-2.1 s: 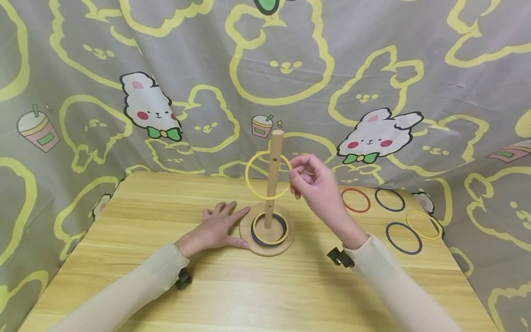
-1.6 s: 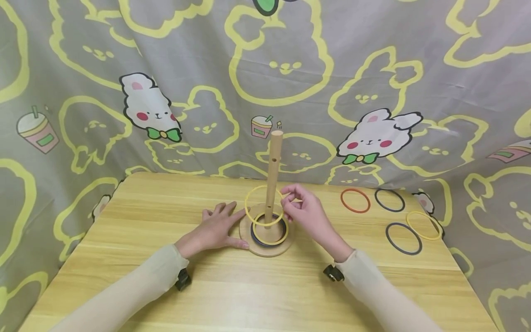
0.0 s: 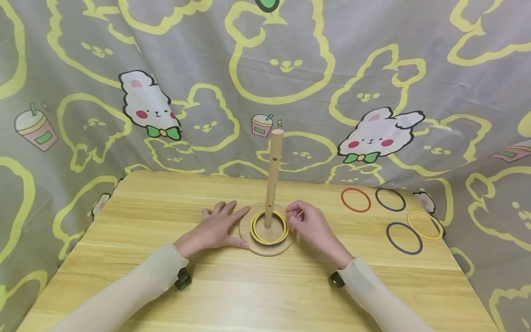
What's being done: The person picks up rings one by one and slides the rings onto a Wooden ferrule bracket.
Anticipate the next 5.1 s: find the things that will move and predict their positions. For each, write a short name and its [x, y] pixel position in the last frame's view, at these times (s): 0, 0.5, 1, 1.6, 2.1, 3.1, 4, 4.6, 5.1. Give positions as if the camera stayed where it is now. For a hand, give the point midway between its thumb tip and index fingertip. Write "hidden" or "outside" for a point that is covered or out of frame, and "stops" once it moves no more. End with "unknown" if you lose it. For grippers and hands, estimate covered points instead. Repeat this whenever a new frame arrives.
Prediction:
red plastic ring: [356, 199] [356, 199] [356, 199] [354, 202] [339, 213] [289, 214] [278, 151] [274, 196] [272, 220]
right hand: [289, 217] [316, 210] [344, 203] [350, 213] [334, 218] [309, 201] [301, 144] [290, 190] [287, 213]

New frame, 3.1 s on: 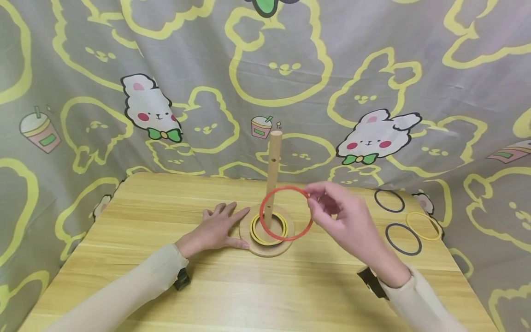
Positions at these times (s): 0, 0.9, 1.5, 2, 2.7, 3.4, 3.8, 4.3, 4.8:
red plastic ring: [287, 213] [277, 152] [273, 197] [272, 221] [275, 223] stops
right hand: [308, 201] [299, 145] [289, 191] [287, 214] [289, 218] [326, 210] [369, 221] [398, 242] [389, 250]

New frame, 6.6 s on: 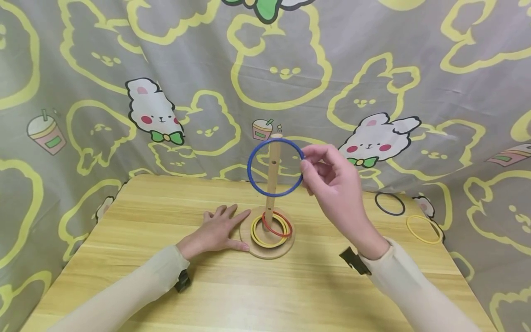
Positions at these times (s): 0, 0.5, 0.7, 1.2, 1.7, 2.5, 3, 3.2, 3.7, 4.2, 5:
blue plastic ring: [276, 168] [274, 160] [277, 166] [275, 203] [274, 226] [272, 233] stops
yellow plastic ring: [424, 229] [424, 229] [424, 229] [424, 229] [424, 229] [424, 229] [424, 229] [424, 229] [424, 229] [425, 231] [381, 257]
right hand: [301, 160] [297, 156] [299, 163] [293, 200] [291, 221] [294, 229] [320, 227] [340, 225] [396, 231] [427, 238] [382, 255]

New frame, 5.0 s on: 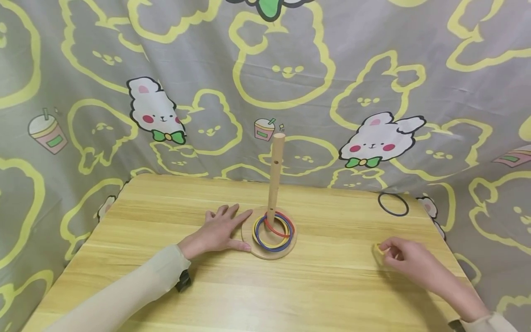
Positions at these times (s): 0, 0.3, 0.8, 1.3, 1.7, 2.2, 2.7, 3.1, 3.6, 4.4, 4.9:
yellow plastic ring: [385, 258] [359, 274] [305, 249] [276, 185] [271, 150] [266, 182] [262, 211] [263, 225] stops
right hand: [385, 256] [358, 259] [323, 232] [301, 175] [297, 146] [286, 176] [279, 207] [279, 218] [289, 220] [375, 205] [395, 210]

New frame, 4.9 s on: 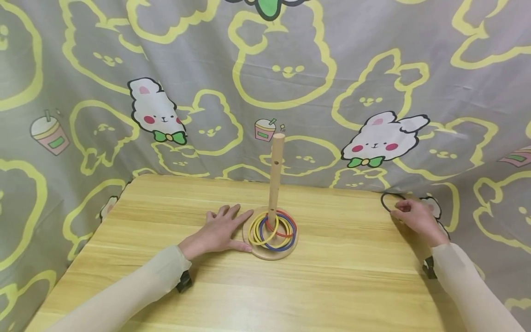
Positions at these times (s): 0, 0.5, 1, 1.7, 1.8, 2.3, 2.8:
blue plastic ring: [396, 204] [393, 214] [364, 218] [316, 225] [311, 221] [289, 179] [284, 155]
right hand: [398, 210] [388, 222] [367, 224] [337, 214] [333, 210] [316, 167] [304, 150]

